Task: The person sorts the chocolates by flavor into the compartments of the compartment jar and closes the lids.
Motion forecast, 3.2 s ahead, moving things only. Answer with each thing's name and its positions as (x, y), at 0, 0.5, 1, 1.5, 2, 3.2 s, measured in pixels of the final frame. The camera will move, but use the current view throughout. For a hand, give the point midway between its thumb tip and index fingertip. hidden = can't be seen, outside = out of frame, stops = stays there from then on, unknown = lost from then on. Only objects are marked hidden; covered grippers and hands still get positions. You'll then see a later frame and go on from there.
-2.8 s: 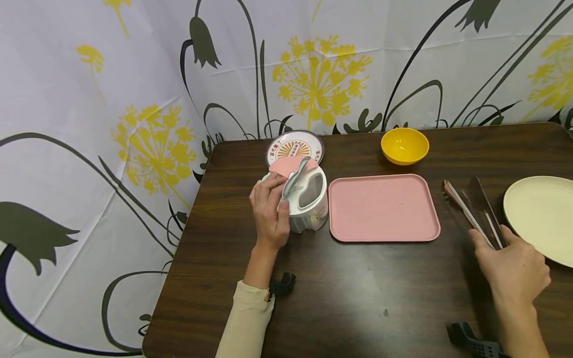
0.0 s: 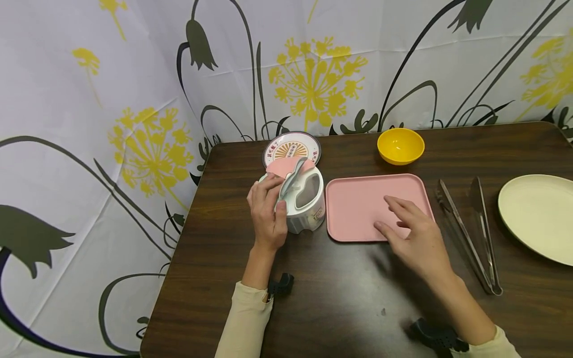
right hand: (368, 210) (315, 186) (299, 173) (296, 174) (302, 178) unknown

